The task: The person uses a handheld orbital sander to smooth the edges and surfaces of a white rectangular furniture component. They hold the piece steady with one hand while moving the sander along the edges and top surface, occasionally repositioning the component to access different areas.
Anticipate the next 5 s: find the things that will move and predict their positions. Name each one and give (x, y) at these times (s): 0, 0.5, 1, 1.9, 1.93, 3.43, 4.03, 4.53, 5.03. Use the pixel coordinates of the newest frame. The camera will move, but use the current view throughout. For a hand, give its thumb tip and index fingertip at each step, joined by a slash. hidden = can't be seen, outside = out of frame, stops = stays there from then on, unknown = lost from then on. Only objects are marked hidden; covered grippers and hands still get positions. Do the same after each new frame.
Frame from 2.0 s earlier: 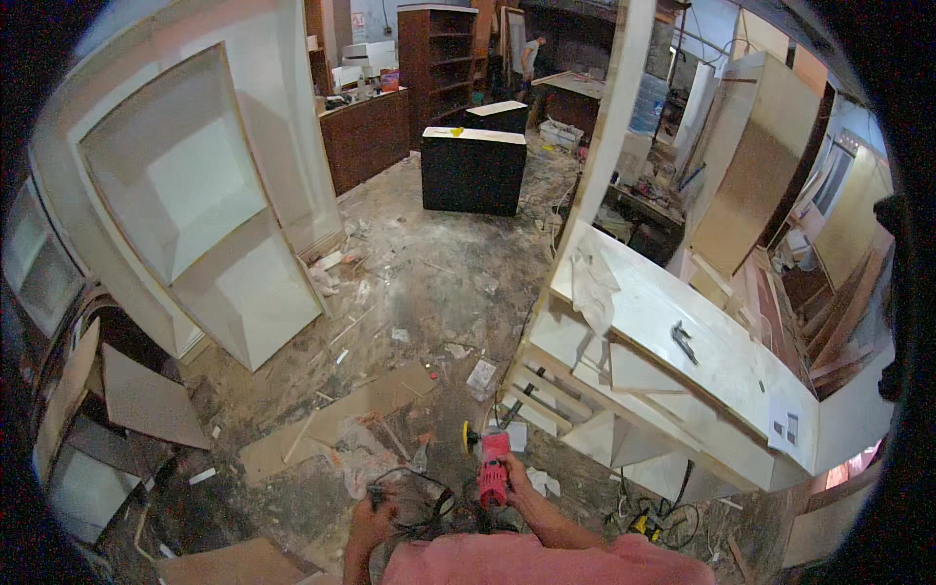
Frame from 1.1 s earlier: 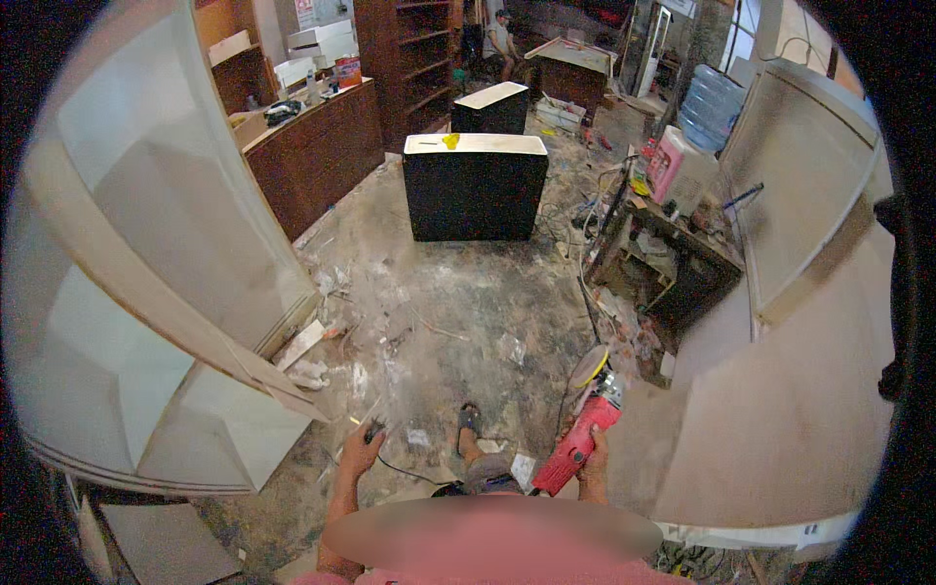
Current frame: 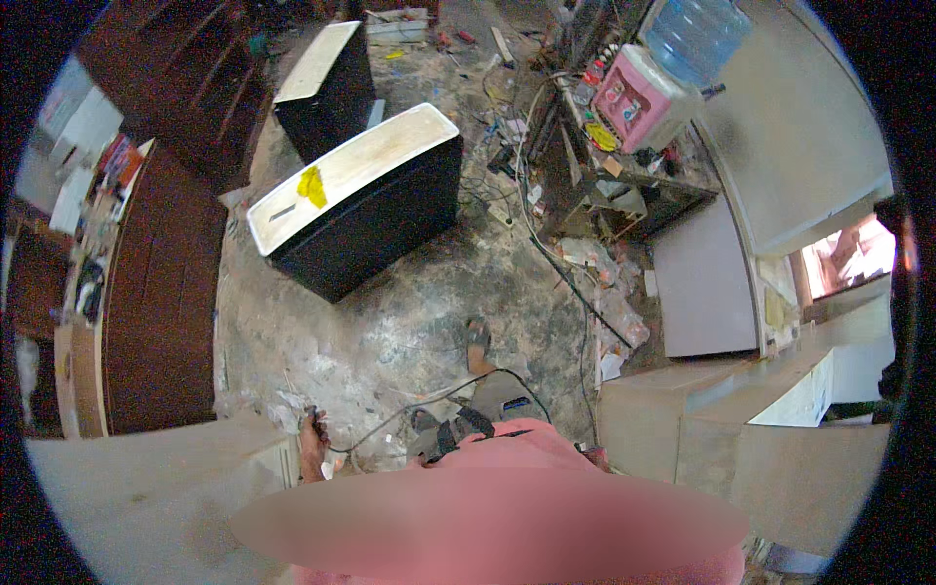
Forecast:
red and grey electric sander: (604, 376) (590, 366) (605, 349) (588, 370) (588, 369) (580, 335) (572, 345) (583, 351) (575, 343)
black power plug with cord: (316, 421) (446, 261) (489, 190) (493, 210) stops
left hand: (311, 412)/(324, 413) (435, 284)/(429, 287) (478, 216)/(473, 220) (489, 228)/(486, 226) stops
right hand: (576, 448)/(583, 441) (578, 363)/(590, 355) (595, 335)/(610, 350) (583, 362)/(595, 374) (586, 360)/(593, 374) (574, 331)/(584, 338) (573, 339)/(585, 352) (583, 344)/(587, 354) (572, 336)/(580, 347)

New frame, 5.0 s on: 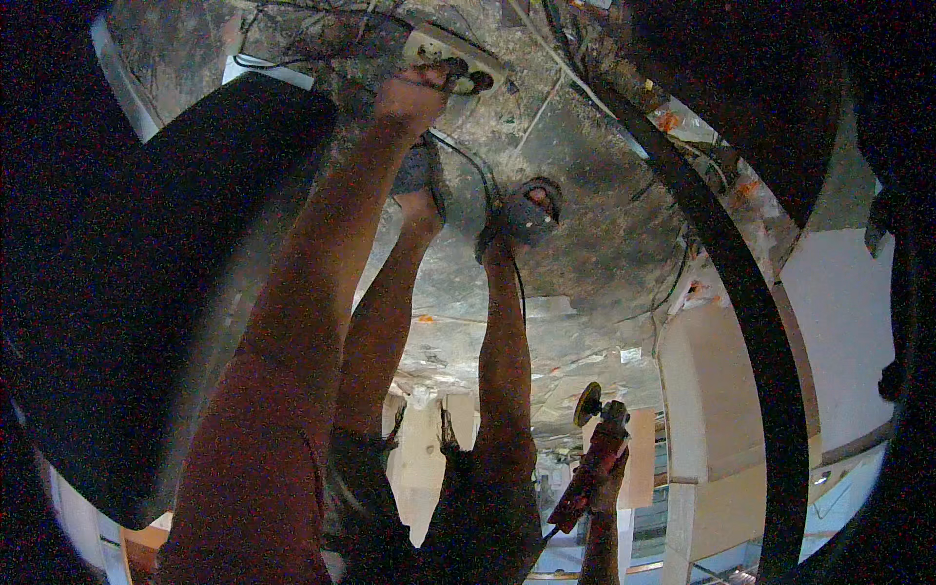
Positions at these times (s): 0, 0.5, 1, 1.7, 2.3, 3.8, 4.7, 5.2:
red and grey electric sander: (595, 458) (592, 461) (594, 461) (612, 449) (630, 490) (359, 567) (304, 480) (269, 449)
left hand: (444, 70)/(440, 73) (456, 78)/(437, 71) (452, 76)/(451, 72) (466, 80)/(458, 69) (526, 486)/(512, 422) outside/(385, 584) (248, 464)/(237, 450) (156, 427)/(138, 404)
right hand: (591, 458)/(610, 442) (588, 460)/(602, 442) (598, 454)/(605, 441) (608, 448)/(622, 433) (612, 517)/(685, 460) outside/(335, 571) (318, 482)/(295, 482) (285, 452)/(258, 449)

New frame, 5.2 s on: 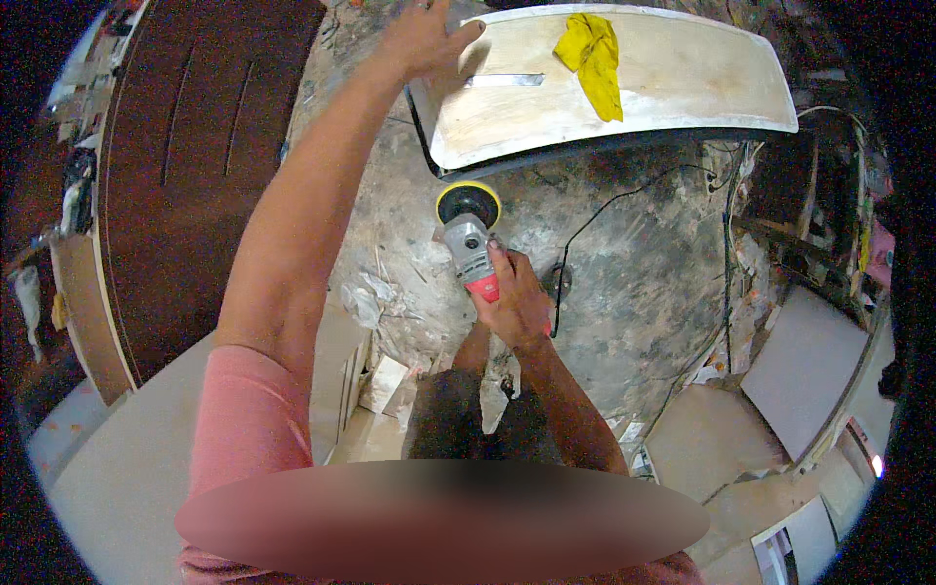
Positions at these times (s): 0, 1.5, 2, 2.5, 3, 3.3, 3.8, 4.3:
red and grey electric sander: (477, 263) (485, 254) (527, 243) (496, 257) (487, 252) (497, 249) (567, 233) (496, 249)
left hand: (478, 35)/(440, 7) (470, 48)/(431, 13) (466, 47)/(428, 13) (466, 47)/(428, 11) (465, 48)/(425, 12) (444, 57)/(412, 16) (437, 57)/(406, 15) (430, 55)/(402, 15)
right hand: (476, 292)/(489, 240) (484, 284)/(504, 236) (516, 272)/(555, 223) (495, 287)/(515, 236) (486, 285)/(506, 233) (491, 285)/(523, 231) (538, 264)/(590, 227) (495, 285)/(515, 234)

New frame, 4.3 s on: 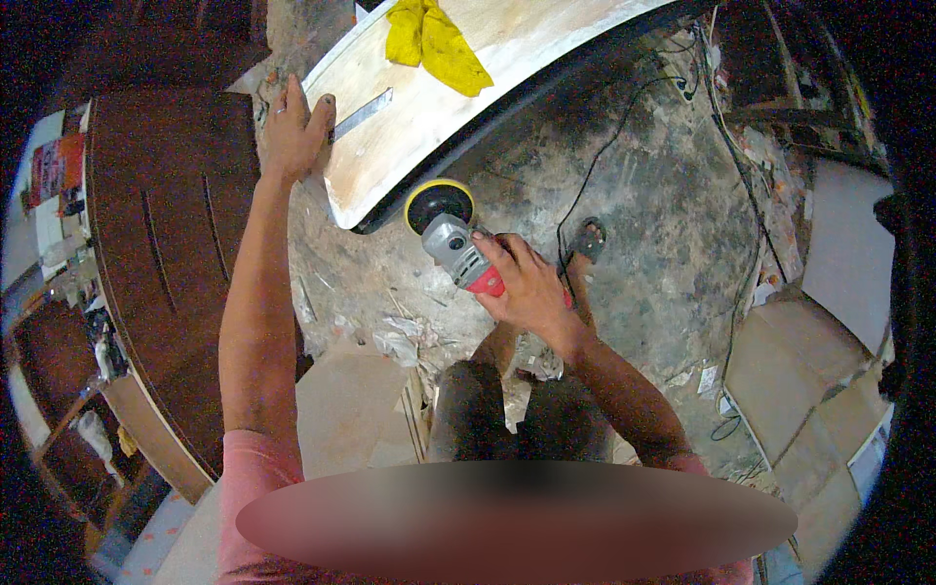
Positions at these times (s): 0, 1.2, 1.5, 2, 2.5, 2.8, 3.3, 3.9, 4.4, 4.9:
red and grey electric sander: (464, 257) (588, 154) (645, 124) (618, 150) (614, 137) (669, 105) (641, 121) (686, 102) (631, 129) (587, 160)
left hand: (326, 100)/(287, 77) (305, 117)/(281, 94) (301, 122)/(278, 93) (298, 125)/(274, 98) (298, 122)/(276, 93) (296, 122)/(274, 92) (296, 120)/(276, 88) (294, 125)/(273, 100) (302, 120)/(279, 90) (314, 111)/(282, 88)
right hand: (480, 292)/(472, 235) (588, 197)/(612, 133) (637, 160)/(671, 107) (620, 188)/(640, 125) (618, 179)/(635, 111) (659, 140)/(692, 88) (641, 161)/(664, 101) (672, 130)/(707, 84) (634, 168)/(652, 102) (596, 204)/(606, 132)

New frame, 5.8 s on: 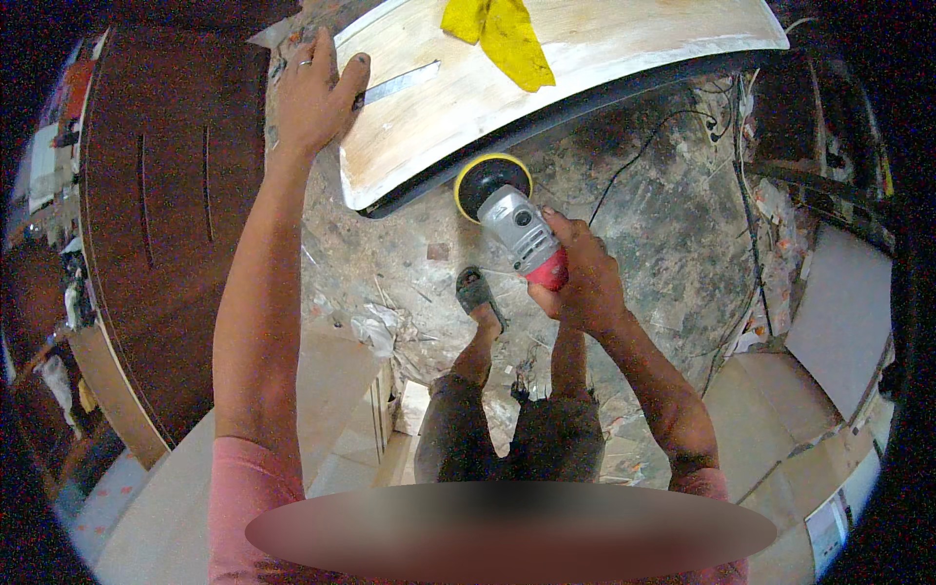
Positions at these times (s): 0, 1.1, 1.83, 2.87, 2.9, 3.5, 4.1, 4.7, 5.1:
red and grey electric sander: (522, 238) (436, 286) (502, 248) (707, 255) (706, 253) (696, 196) (681, 167) (723, 144) (745, 131)
left hand: (361, 60)/(322, 29) (371, 56)/(322, 27) (365, 60)/(324, 26) (597, 96)/(637, 43) (596, 97)/(635, 44) outside outside outside outside
right hand: (537, 287)/(546, 211) (453, 323)/(443, 265) (513, 294)/(526, 228) (694, 295)/(730, 251) (694, 293)/(729, 247) (695, 243)/(718, 186) (678, 215)/(698, 146) (716, 187)/(738, 125) (741, 167)/(759, 119)

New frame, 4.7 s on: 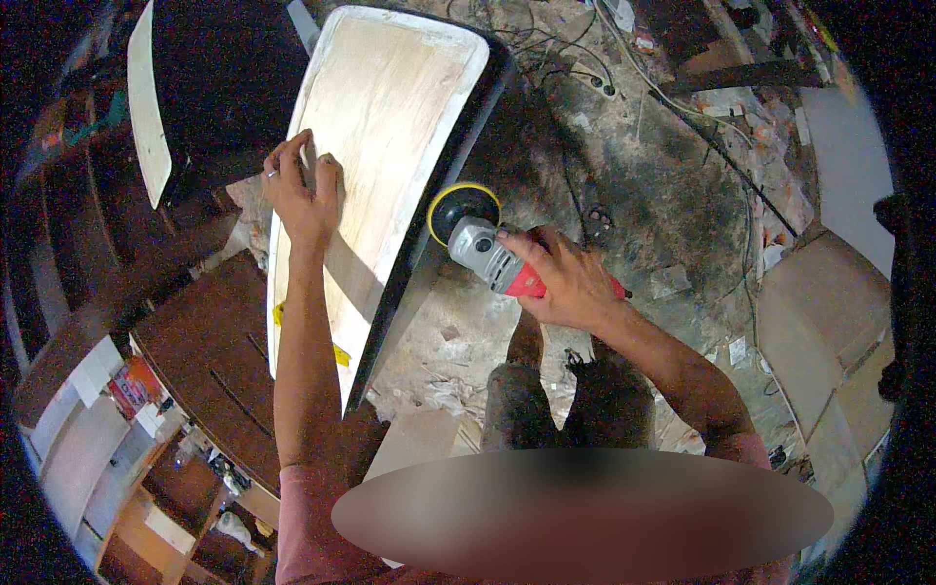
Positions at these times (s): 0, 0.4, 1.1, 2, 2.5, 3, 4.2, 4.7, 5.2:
red and grey electric sander: (500, 262) (523, 216) (578, 116) (710, 233) (734, 223) (616, 141) (603, 110) (686, 25) outside
left hand: (326, 159)/(308, 134) (322, 161)/(305, 137) (316, 172)/(303, 145) (475, 153)/(448, 107) (512, 151)/(496, 124) (358, 109)/(344, 97) (357, 114)/(341, 102) (522, 116)/(483, 85) (331, 82)/(315, 81)
right hand: (522, 298)/(501, 233) (543, 255)/(533, 182) (594, 162)/(600, 80) (702, 272)/(734, 211) (725, 259)/(755, 189) (646, 181)/(629, 110) (643, 134)/(599, 69) (699, 64)/outside (565, 9)/outside

